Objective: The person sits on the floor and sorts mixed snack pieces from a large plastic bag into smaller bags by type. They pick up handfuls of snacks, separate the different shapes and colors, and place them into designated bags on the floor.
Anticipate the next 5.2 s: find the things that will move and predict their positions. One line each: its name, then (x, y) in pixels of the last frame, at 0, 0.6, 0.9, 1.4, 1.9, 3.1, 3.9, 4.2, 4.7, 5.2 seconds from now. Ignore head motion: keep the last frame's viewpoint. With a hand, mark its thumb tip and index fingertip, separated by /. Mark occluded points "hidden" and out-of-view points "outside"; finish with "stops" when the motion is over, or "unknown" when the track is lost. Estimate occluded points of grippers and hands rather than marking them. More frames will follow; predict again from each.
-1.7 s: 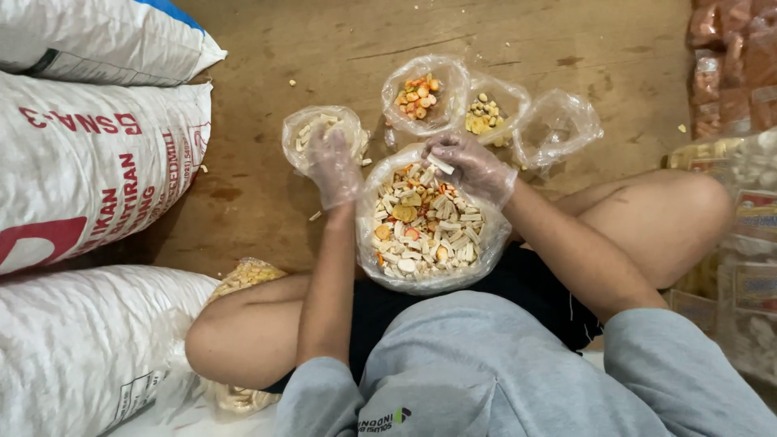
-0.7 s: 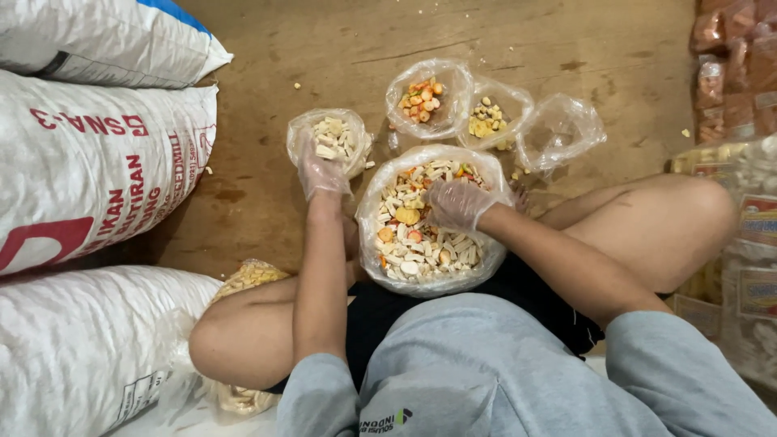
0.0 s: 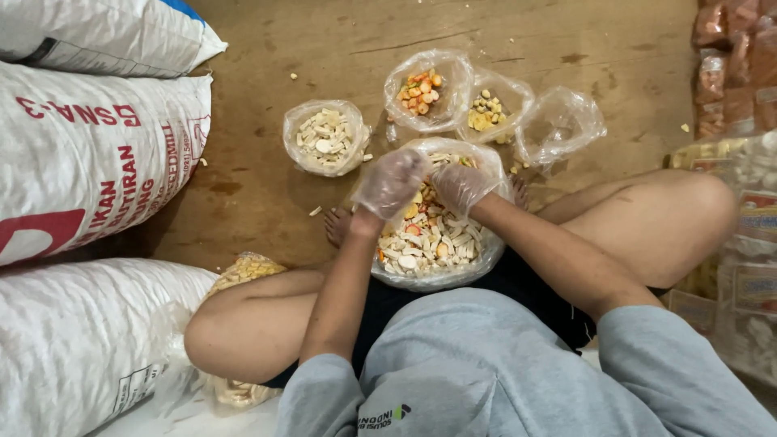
round yellow cracker: (410, 211) (429, 188) (438, 176) (454, 156) hidden (479, 121) stops
small white snack stick: hidden hidden hidden hidden hidden hidden (407, 149) (397, 128) (380, 92) (380, 92)
left hand: (423, 170)/(417, 173) (416, 206)/(409, 208) (417, 199)/(412, 201) (448, 178)/(429, 145) (426, 197)/(420, 184) (411, 200)/(405, 203) (422, 181)/(421, 169) (423, 188)/(424, 177) (419, 183)/(423, 184) (430, 185)/(427, 192)
right hand: (439, 182)/(447, 177) (419, 200)/(435, 187) (422, 203)/(423, 180) (452, 162)/(451, 149) (505, 95)/(501, 78) (441, 182)/(447, 180) (438, 169)/(435, 167) (439, 166)/(442, 171) (442, 149)/(445, 156) (437, 143)/(440, 151)

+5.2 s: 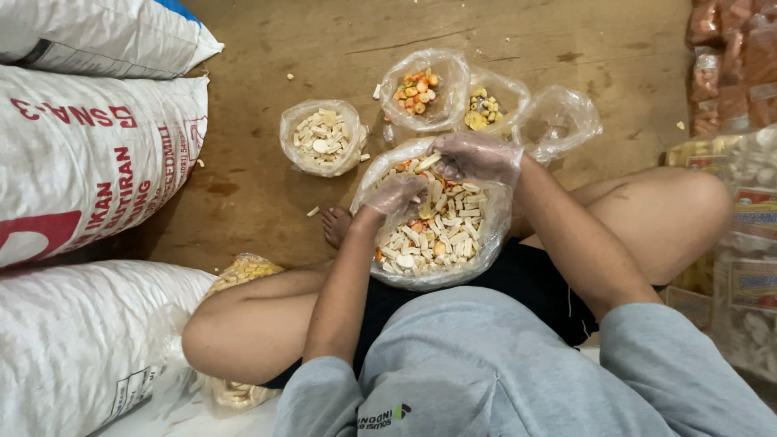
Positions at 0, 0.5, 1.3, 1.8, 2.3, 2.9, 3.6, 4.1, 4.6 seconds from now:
pale yellow chip: (425, 199) (430, 213) (430, 213) (430, 213) (434, 191) (440, 166) hidden hidden hidden
left hand: (427, 184)/(424, 192) (429, 198)/(422, 205) (389, 140)/(416, 153) (257, 149)/(291, 138) (281, 141)/(317, 128) (427, 200)/(428, 201) (414, 223)/(410, 204) (414, 205)/(414, 209) (418, 172)/(419, 171)
right hand: (434, 142)/(437, 151) (332, 120)/(336, 113) (428, 180)/(429, 180) (443, 207)/(438, 202) (437, 200)/(439, 199) (442, 183)/(441, 165) (495, 79)/(523, 68) (441, 188)/(435, 181) (448, 170)/(454, 174)

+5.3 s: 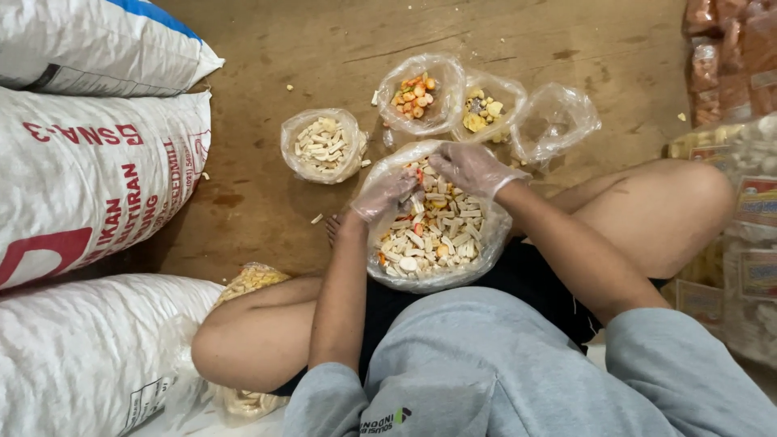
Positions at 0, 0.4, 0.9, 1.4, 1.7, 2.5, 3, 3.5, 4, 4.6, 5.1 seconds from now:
handful of white snack sticks: hidden hidden hidden (409, 207) (401, 195) (320, 157) (386, 173) (402, 182) (406, 180) (398, 177) (391, 175)
orange and white snack piece: hidden hidden hidden hidden hidden (320, 141) (400, 153) (431, 154) hidden hidden hidden
left hand: (421, 184)/(419, 175) (422, 198)/(428, 196) (421, 202)/(434, 199) (427, 189)/(426, 210) (407, 175)/(413, 175) (304, 139)/(314, 145) (381, 139)/(392, 147) (400, 153)/(409, 160) (394, 146)/(415, 158) (418, 161)/(427, 174) (397, 153)/(404, 162)
right hand: (432, 168)/(436, 168) (423, 195)/(424, 182) (429, 205)/(425, 197) (457, 110)/(452, 106) (458, 111)/(449, 109) (423, 151)/(422, 155) (410, 162)/(406, 139) (434, 155)/(434, 153) (429, 132)/(432, 111) (426, 162)/(424, 152) (463, 115)/(462, 97)

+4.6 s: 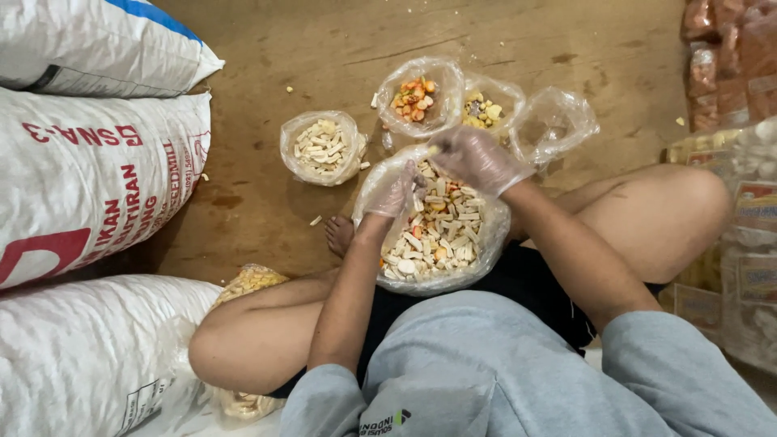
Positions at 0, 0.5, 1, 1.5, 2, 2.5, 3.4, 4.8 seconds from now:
handful of white snack sticks: (399, 179) (392, 177) (316, 149) (318, 147) (320, 144) (320, 144) hidden hidden
left hand: (419, 163)/(428, 176) (398, 155)/(406, 164) (277, 151)/(294, 141) (261, 151)/(302, 128) (378, 147)/(390, 161) (410, 175)/(410, 176) (423, 234)/(418, 236) (426, 187)/(414, 187)
right hand: (427, 165)/(426, 155) (465, 118)/(464, 100) (431, 156)/(424, 146) (426, 205)/(424, 174) (436, 197)/(437, 198) (422, 179)/(417, 166) (351, 147)/(355, 139) (447, 155)/(442, 148)

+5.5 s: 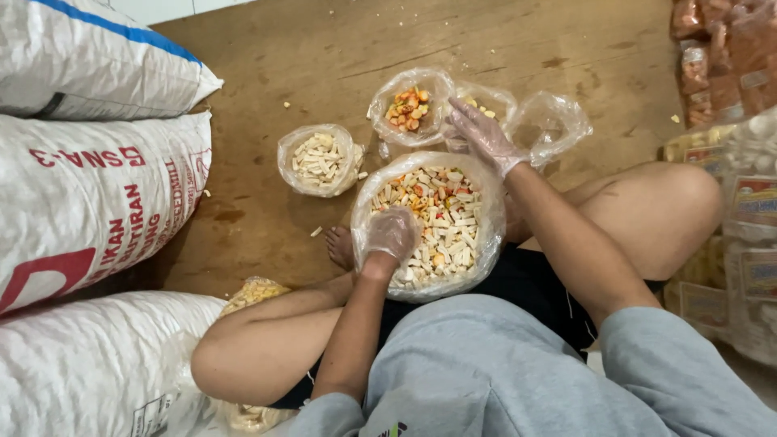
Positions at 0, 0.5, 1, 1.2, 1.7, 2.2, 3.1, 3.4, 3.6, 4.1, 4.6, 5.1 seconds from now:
left hand: (412, 230)/(401, 226) (406, 224)/(400, 223) (416, 231)/(404, 223) (422, 260)/(408, 231) (412, 227)/(404, 196) (407, 220)/(393, 192) (421, 205)/(402, 196) (416, 204)/(404, 212) (409, 200)/(402, 209) (406, 199)/(396, 192) (390, 190)/(389, 193) (407, 209)/(408, 209)
right hand: (449, 112)/(448, 100) (423, 198)/(417, 186) (428, 214)/(421, 193) (423, 246)/(412, 205) (406, 198)/(425, 197) (419, 205)/(418, 186) (408, 205)/(426, 192) (409, 238)/(415, 227) (401, 252)/(404, 241) (417, 196)/(424, 182) (408, 209)/(402, 190) (422, 193)/(403, 185)

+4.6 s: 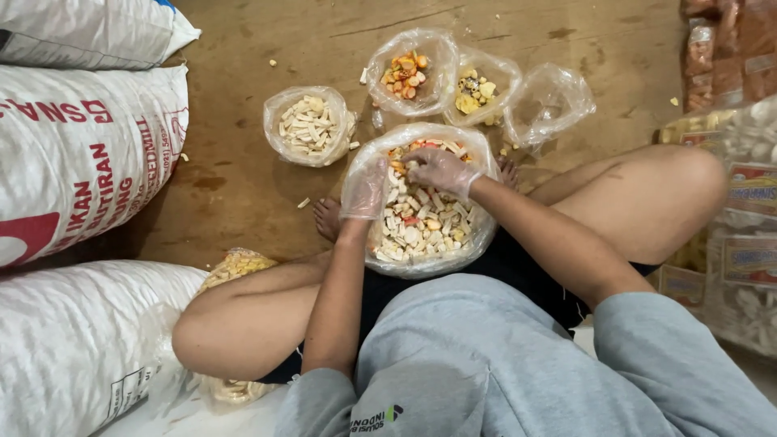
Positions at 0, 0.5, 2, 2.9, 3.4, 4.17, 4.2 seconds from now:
left hand: (384, 161)/(383, 164) (403, 182)/(404, 182) (335, 129)/(319, 124) (403, 185)/(396, 177) (410, 186)/(402, 182) stops
right hand: (404, 182)/(398, 161) (420, 165)/(399, 155) (424, 185)/(413, 186) (419, 167)/(412, 150) (416, 170)/(415, 167) (409, 155)/(405, 144) (413, 159)/(410, 147)

